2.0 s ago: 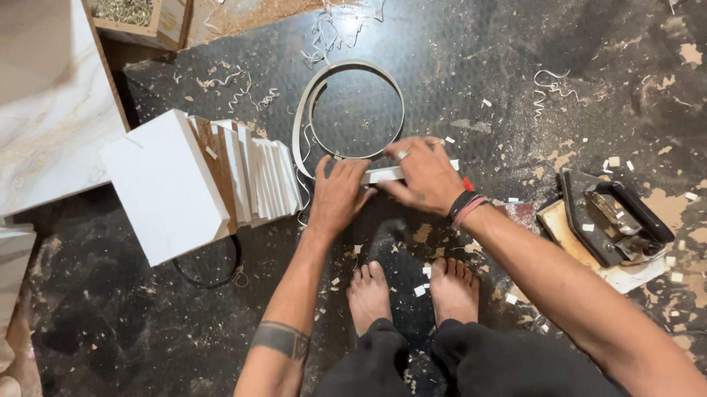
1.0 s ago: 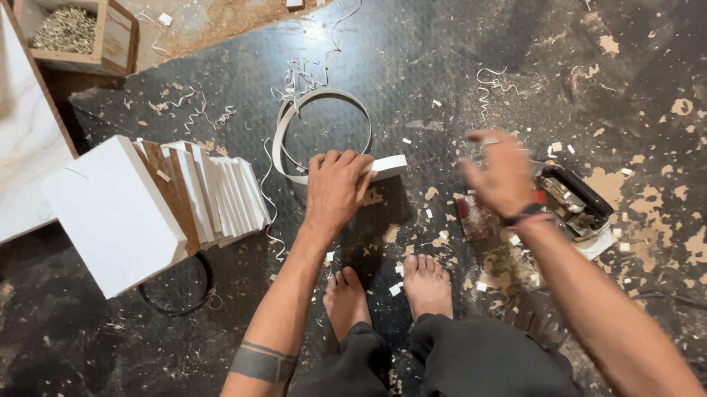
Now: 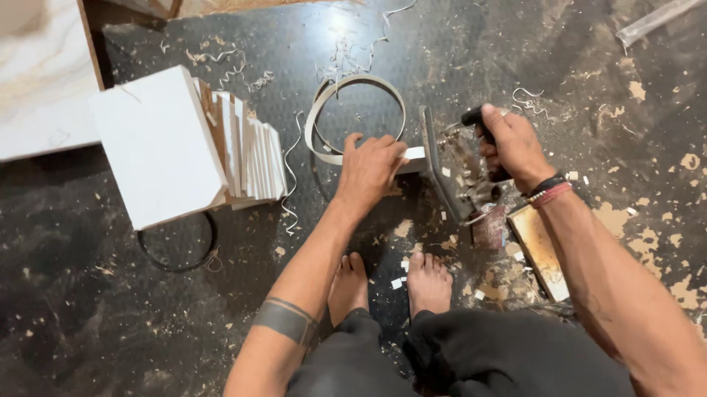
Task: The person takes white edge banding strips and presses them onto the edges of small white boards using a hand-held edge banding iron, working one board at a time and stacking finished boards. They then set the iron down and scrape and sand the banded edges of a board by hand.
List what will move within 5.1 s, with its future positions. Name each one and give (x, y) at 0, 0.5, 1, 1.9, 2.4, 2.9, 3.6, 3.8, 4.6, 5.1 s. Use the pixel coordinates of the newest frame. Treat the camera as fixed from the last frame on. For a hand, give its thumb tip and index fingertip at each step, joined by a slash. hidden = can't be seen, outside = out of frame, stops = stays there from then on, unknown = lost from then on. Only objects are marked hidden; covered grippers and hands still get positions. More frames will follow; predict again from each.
small white board with clipped corner: (411, 158) (413, 159) (417, 158) (389, 160) (379, 163) (376, 166) stops
coil of white edge banding: (355, 119) (357, 119) (356, 119) (353, 119) (348, 121) (348, 122) (339, 155) (339, 149) stops
metal iron with black handle: (462, 165) (462, 162) (465, 162) (420, 149) (409, 154) (400, 154) (398, 155) (398, 152) (400, 153) (404, 151)
left hand: (403, 159)/(401, 153) (406, 160)/(404, 155) (408, 160)/(407, 154) (382, 158)/(380, 149) (373, 153)/(370, 154) (375, 152)/(369, 155) (354, 224)/(350, 212) (372, 179)/(359, 149) (371, 168)/(369, 160) (371, 169)/(371, 155)
right hand: (488, 106)/(483, 133) (487, 100)/(482, 131) (495, 101)/(488, 133) (410, 100)/(439, 98) (410, 109)/(427, 93) (403, 108)/(422, 93) (396, 110)/(417, 97) (396, 110)/(416, 95) (389, 114)/(406, 105) (392, 114)/(408, 107)

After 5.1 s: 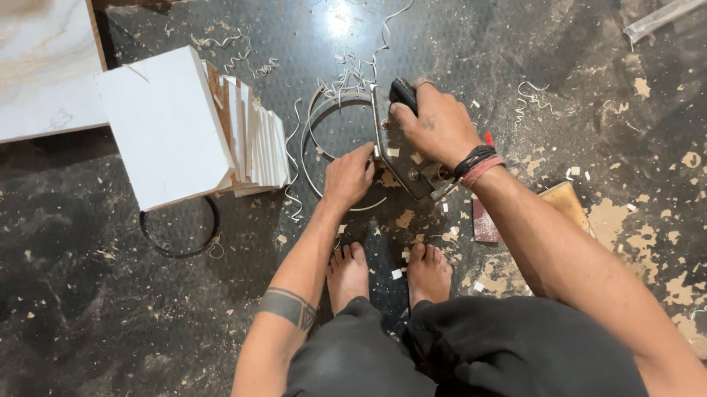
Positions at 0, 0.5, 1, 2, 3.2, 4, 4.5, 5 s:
small white board with clipped corner: (374, 156) (390, 158) (373, 157) (395, 161) (404, 157) (375, 162) (377, 167) (425, 166)
metal iron with black handle: (409, 143) (450, 142) (469, 144) (569, 220) stops
left hand: (373, 161)/(374, 148) (372, 164)/(379, 152) (358, 168)/(363, 157) (370, 164)/(368, 148) (389, 164)/(391, 126) (348, 187)/(335, 169) (369, 177)/(364, 164) (372, 185)/(372, 179)
right hand: (397, 107)/(413, 100) (452, 98)/(466, 114) (453, 109)/(453, 122) (558, 185)/(575, 173) (414, 114)/(401, 115) (397, 128)/(391, 131) (382, 137)/(380, 117) (339, 156)/(347, 126)

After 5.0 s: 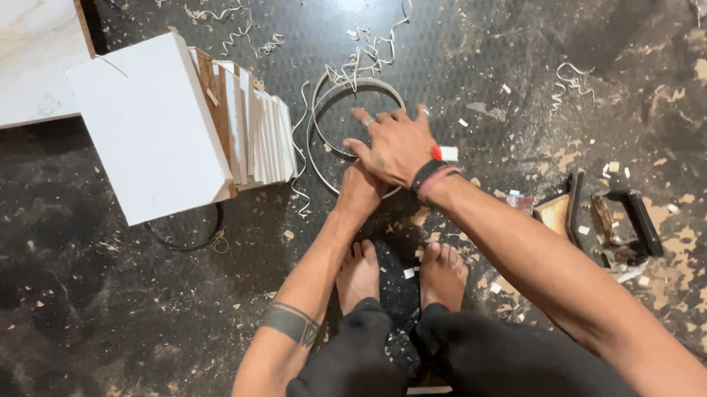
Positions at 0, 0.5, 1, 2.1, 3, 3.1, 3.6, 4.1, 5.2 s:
small white board with clipped corner: (445, 153) (473, 169) (431, 166) (443, 166) (432, 156) stops
coil of white edge banding: (356, 127) (356, 127) (356, 127) (345, 162) (199, 355) (211, 336) stops
left hand: (385, 173)/(386, 165) (433, 192)/(434, 176) (417, 182)/(409, 168) (338, 198)/(336, 185) (255, 286)/(236, 295) (270, 260)/(252, 254) (398, 236)/(392, 201) (357, 285)/(367, 259) (391, 286)/(390, 266)
right hand: (351, 143)/(361, 109) (370, 153)/(373, 122) (436, 123)/(438, 109) (466, 162)/(480, 140) (517, 96)/(519, 75) (531, 72)/(532, 42) (549, 118)/(546, 94) (528, 215)/(549, 204) (512, 311)/(539, 307)

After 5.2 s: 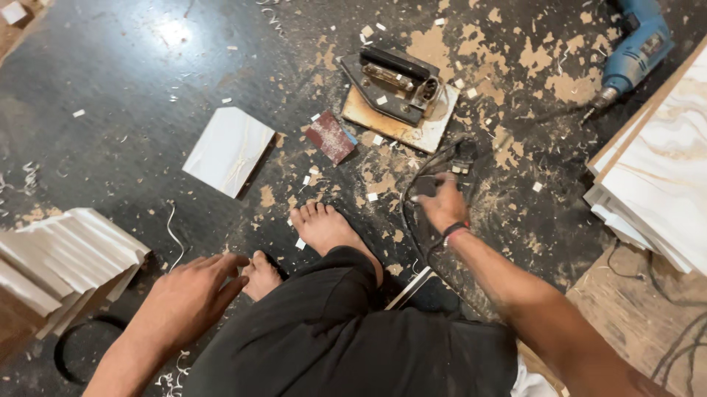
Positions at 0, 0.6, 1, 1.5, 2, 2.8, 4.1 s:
small white board with clipped corner: (229, 151) (229, 151) (227, 147) (245, 155) (245, 171) (248, 170) (250, 176)
flat slotted metal scraper blade: (429, 185) (412, 174) (319, 166) (304, 152) (325, 180) (316, 176) (284, 147)
left hand: (241, 282)/(241, 265) (244, 243)/(239, 229) (245, 199)/(218, 167) (273, 183)/(210, 151) (280, 196)/(211, 162) (281, 197)/(220, 160) (255, 190)/(243, 146)
right hand: (420, 198)/(439, 176) (418, 134)/(416, 125) (291, 138)/(293, 127) (281, 142)/(278, 117) (304, 156)/(307, 153) (297, 160)/(297, 148) (264, 144)/(269, 136)

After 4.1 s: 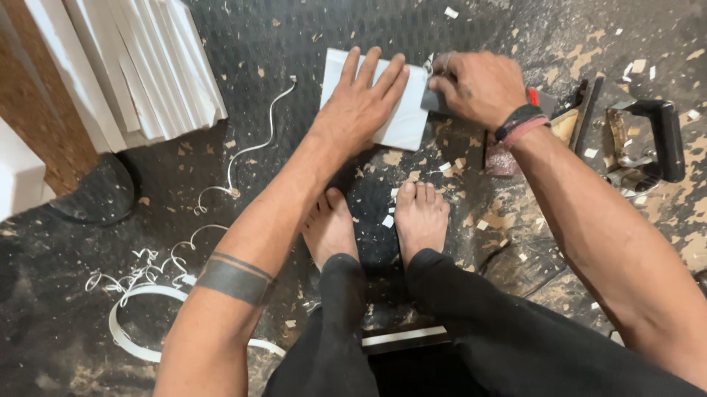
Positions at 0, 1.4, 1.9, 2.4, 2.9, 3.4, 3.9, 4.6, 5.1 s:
flat slotted metal scraper blade: (444, 103) (441, 131) (426, 195) (439, 191) (429, 166) (426, 196) (447, 149) (438, 119) (436, 108)
left hand: (368, 117)/(406, 66) (381, 132)/(343, 44) (382, 133)/(343, 47) (381, 131)/(339, 43) (382, 130)/(341, 43) stops
right hand: (430, 82)/(436, 75) (447, 114)/(450, 103) (416, 164)/(438, 128) (432, 165)/(423, 143) (432, 140)/(430, 113) (405, 165)/(430, 118) (444, 122)/(439, 108) (447, 96)/(444, 92) (436, 83)/(436, 77)

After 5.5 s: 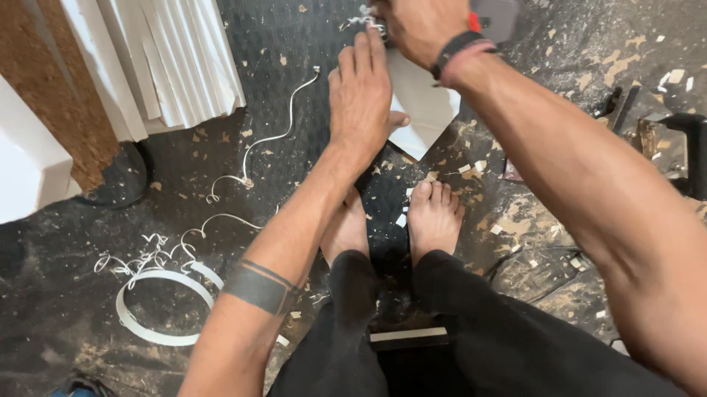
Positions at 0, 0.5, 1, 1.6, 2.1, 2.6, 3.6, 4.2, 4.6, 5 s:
small white board with clipped corner: (414, 101) (409, 92) (407, 94) (405, 107) (434, 97) (437, 119) (431, 120) (432, 115) (452, 150) (459, 143)
metal iron with black handle: (661, 138) (661, 138) (661, 138) (661, 138) (629, 130) (521, 95) (521, 117) (523, 119) (560, 114) (636, 121)
flat slotted metal scraper blade: (492, 17) (489, 90) (483, 125) (491, 146) (491, 146) hidden hidden hidden hidden hidden
left hand: (403, 124)/(366, 27) (398, 124)/(381, 33) (395, 126)/(388, 33) (386, 157)/(425, 59) (424, 155)/(434, 40) (431, 175)/(425, 60) (431, 181)/(425, 66) (430, 179)/(426, 56) (445, 206)/(458, 90) (447, 201)/(472, 82)
right hand: (389, 15)/(387, 11) (505, 60)/(513, 43) (473, 132)/(496, 96) (650, 143)/outside (665, 103)/(659, 127) (554, 78)/(581, 95) (560, 115)/(586, 127) (562, 124)/(585, 130) (598, 98)/(609, 128) (658, 101)/(667, 120)

